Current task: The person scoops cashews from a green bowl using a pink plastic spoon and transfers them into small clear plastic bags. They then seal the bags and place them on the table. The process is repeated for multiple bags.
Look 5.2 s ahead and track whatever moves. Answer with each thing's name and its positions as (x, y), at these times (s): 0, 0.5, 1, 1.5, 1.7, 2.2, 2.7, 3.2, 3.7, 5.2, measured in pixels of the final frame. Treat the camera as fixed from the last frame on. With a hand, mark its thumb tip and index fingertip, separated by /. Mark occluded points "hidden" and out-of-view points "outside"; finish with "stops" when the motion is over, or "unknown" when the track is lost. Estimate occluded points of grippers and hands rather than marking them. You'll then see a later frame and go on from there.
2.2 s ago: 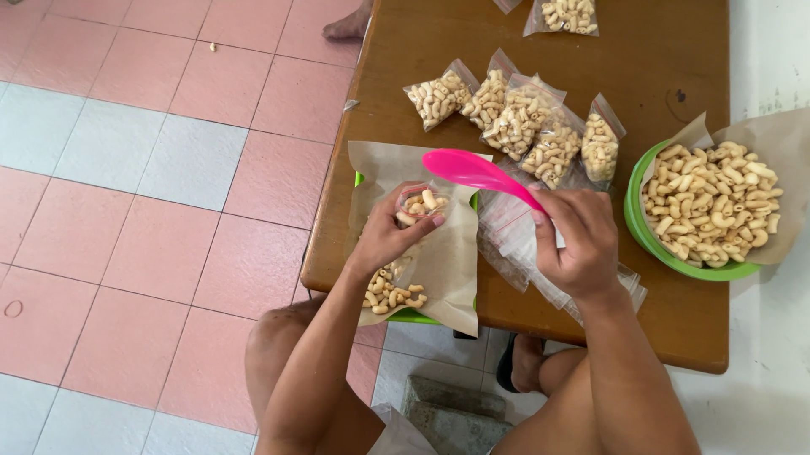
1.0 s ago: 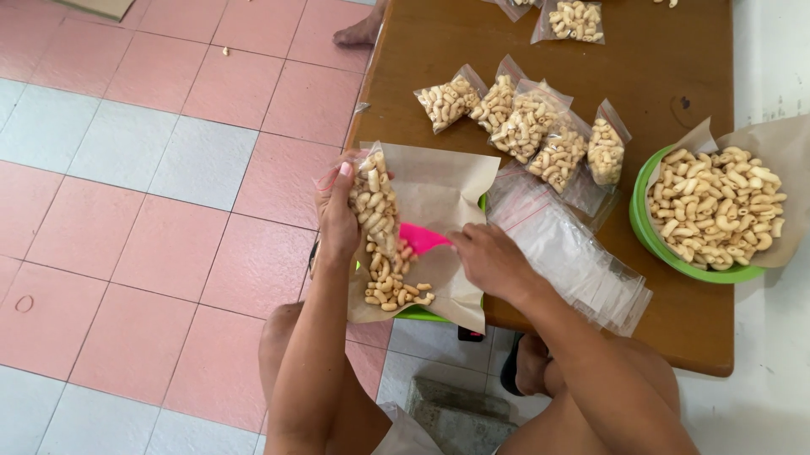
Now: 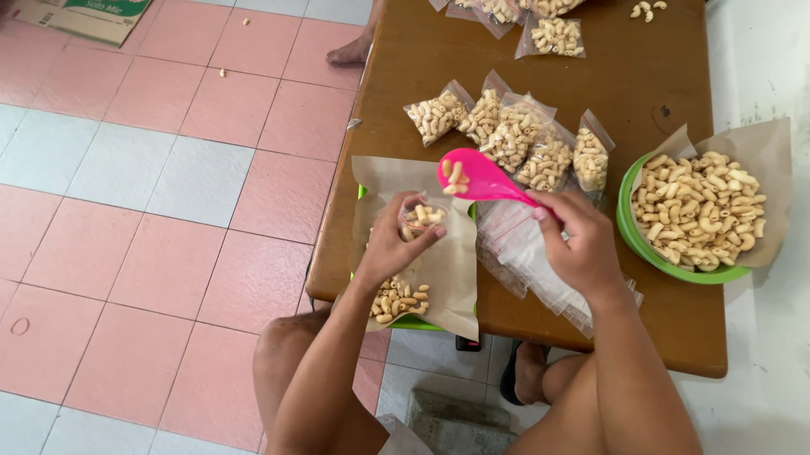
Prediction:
pink plastic spoon: (485, 181) (500, 170) (465, 204) (405, 213) (409, 250) (441, 217) (457, 196) (445, 217) (436, 234) (450, 222)
clear zip bag of cashews: (419, 224) (422, 227) (363, 212) (351, 214) (342, 222) (365, 232) (408, 252) (409, 243) (404, 261) (378, 235)
left hand: (448, 235)/(427, 198) (441, 234)/(432, 196) (340, 185)/(357, 173) (328, 185)/(341, 175) (324, 191)/(337, 181) (385, 225)/(379, 204) (429, 252)/(415, 218) (438, 262)/(416, 217) (440, 268)/(421, 222) (405, 241)/(383, 217)
right hand: (534, 208)/(523, 195) (551, 205)/(540, 190) (499, 222)/(495, 211) (438, 224)/(432, 215) (433, 245)/(428, 244) (488, 220)/(477, 216) (508, 217)/(497, 207) (499, 240)/(491, 229) (496, 236)/(482, 234) (496, 226)/(484, 224)

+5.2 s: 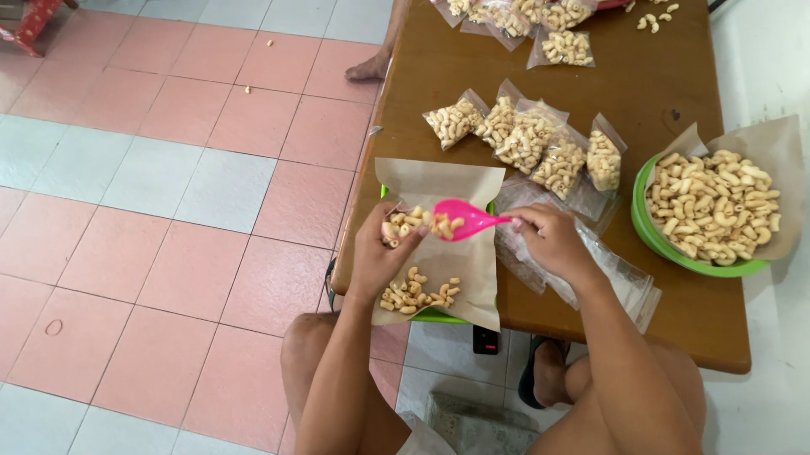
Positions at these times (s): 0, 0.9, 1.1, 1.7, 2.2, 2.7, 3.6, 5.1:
pink plastic spoon: (470, 220) (509, 184) (502, 193) (487, 207) (518, 197) (470, 249) (443, 231) (443, 231)
clear zip bag of cashews: (404, 227) (450, 235) (452, 237) (459, 243) (455, 240) (440, 241) (480, 252) (486, 270)
left hand: (430, 233)/(408, 210) (474, 252)/(452, 214) (477, 255)/(456, 214) (485, 260)/(466, 216) (478, 255)/(460, 215) (460, 246)/(439, 214) (478, 276)/(458, 239) (480, 269)/(470, 252)
right hand: (514, 222)/(503, 220) (560, 213)/(544, 203) (553, 217)/(538, 209) (544, 226)/(527, 218) (570, 224)/(556, 212) (483, 272)/(487, 236) (488, 283)/(491, 229) (477, 271)/(479, 257)

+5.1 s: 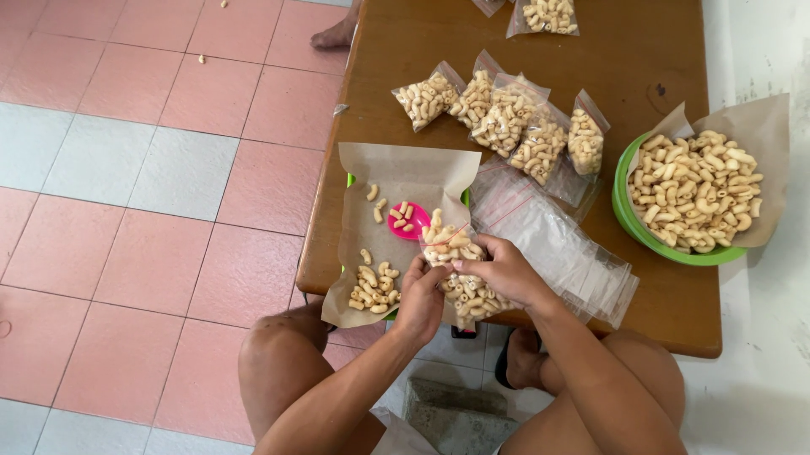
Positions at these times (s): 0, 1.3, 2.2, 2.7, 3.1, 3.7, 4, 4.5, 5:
clear zip bag of cashews: (461, 268) (466, 264) (465, 274) (466, 262) (455, 266) (474, 257) (484, 257) (481, 257) (478, 263)
left hand: (454, 267)/(444, 248) (447, 255)/(451, 255) (446, 254)/(445, 254) (443, 243)/(451, 241) (431, 236)/(442, 229) (460, 235)/(475, 232) (465, 236)/(480, 232) (467, 236)/(480, 228) (475, 244)/(485, 239)
right hand: (450, 272)/(453, 254) (458, 265)/(457, 250) (457, 258)/(453, 253) (481, 227)/(475, 224) (482, 231)/(481, 223) (512, 222)/(506, 224) (521, 222)/(516, 225) (508, 236)/(518, 210) (492, 241)/(507, 222)

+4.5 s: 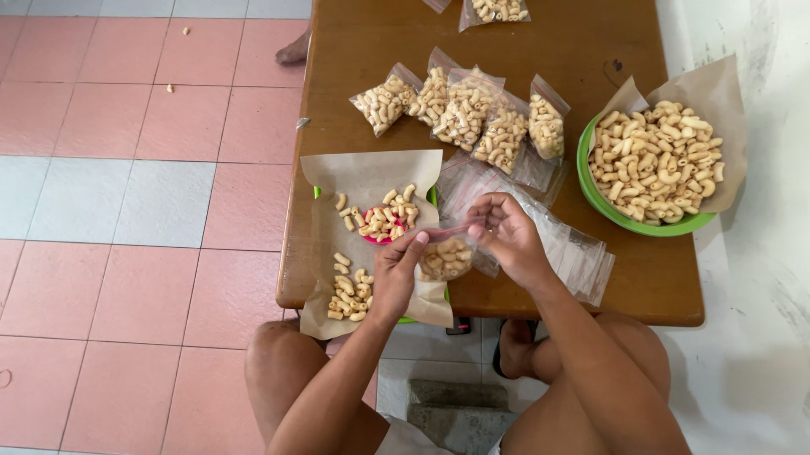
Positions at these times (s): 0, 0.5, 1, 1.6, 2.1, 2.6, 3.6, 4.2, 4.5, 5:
left hand: (428, 235)/(441, 226) (436, 243)/(447, 237) (446, 247)/(444, 239) (445, 244)/(444, 237) (445, 243)/(444, 236) (449, 249)/(444, 239) (428, 241)/(431, 233) (437, 246)/(432, 233) (438, 247)/(429, 245) (449, 257)/(446, 241)
right hand: (470, 230)/(478, 203) (458, 237)/(469, 216) (451, 242)/(463, 221) (450, 242)/(459, 219) (451, 241)/(461, 218) (451, 247)/(458, 221) (463, 235)/(474, 205) (469, 232)/(479, 202) (470, 235)/(479, 206) (460, 249)/(466, 213)

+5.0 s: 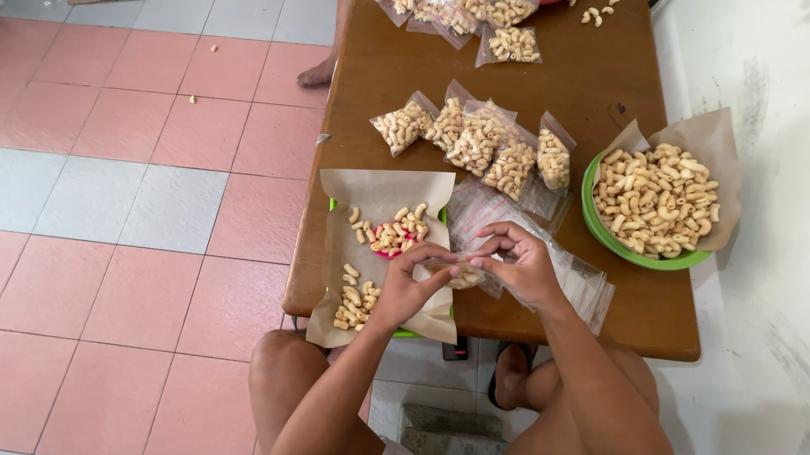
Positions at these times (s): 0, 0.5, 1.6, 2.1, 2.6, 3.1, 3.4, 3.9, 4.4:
clear zip bag of cashews: (463, 272) (458, 276) (470, 265) (447, 258) (470, 246) (527, 129) stops
empty clear zip bag: hidden hidden hidden hidden hidden hidden hidden (509, 250) (478, 257)
left hand: (459, 273)/(457, 258) (456, 266)/(455, 261) (458, 285)/(441, 249) (429, 252)/(428, 242) (409, 232)/(408, 228) (418, 244)/(420, 240) (423, 242)/(427, 240) (417, 240)/(427, 238) (450, 272)/(428, 241)
right hand: (469, 267)/(478, 233) (463, 267)/(468, 236) (500, 258)/(508, 236) (490, 247)/(493, 219) (496, 252)/(494, 235) (586, 196)/(595, 182) (539, 243)/(544, 223) (513, 261)/(511, 254) (494, 258)/(484, 262)

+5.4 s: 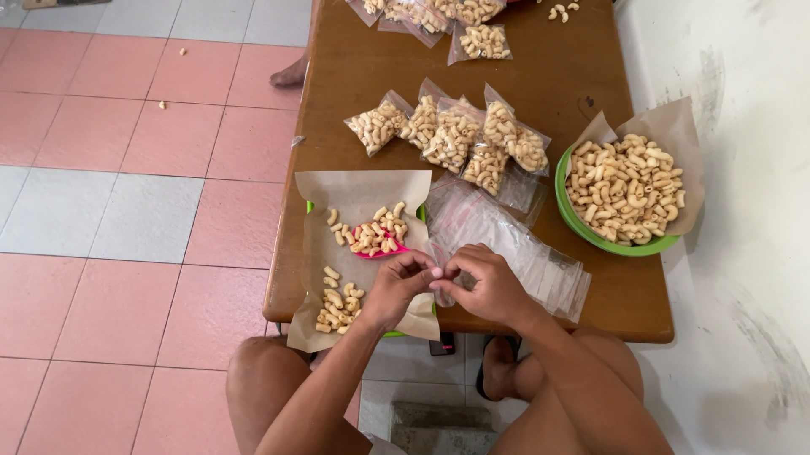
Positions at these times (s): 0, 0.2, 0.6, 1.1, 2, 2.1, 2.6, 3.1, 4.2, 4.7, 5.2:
pink plastic spoon: (386, 245) (386, 245) (386, 245) (386, 245) (386, 245) (386, 245) (386, 245) (386, 245) (394, 246) (394, 242) (410, 224)
empty clear zip bag: (440, 272) (438, 260) (447, 237) (447, 244) (442, 238) (436, 245) (430, 274) (417, 275) (347, 238) (338, 234) (342, 233)
left hand: (445, 269)/(440, 266) (440, 267)/(433, 264) (441, 272)/(427, 256) (400, 243)/(396, 234) (369, 239)/(362, 213) (402, 252)/(381, 217) (450, 302)/(429, 237) (440, 291)/(417, 235) (373, 242)/(331, 207) stops
right hand: (433, 284)/(448, 282) (452, 268)/(456, 272) (479, 244)/(481, 237) (490, 240)/(492, 233) (484, 235)/(483, 222) (474, 244)/(471, 233) (442, 270)/(431, 261) (434, 292)/(427, 266) (426, 270)/(427, 256) (425, 251)/(427, 257) (455, 242)/(446, 239)

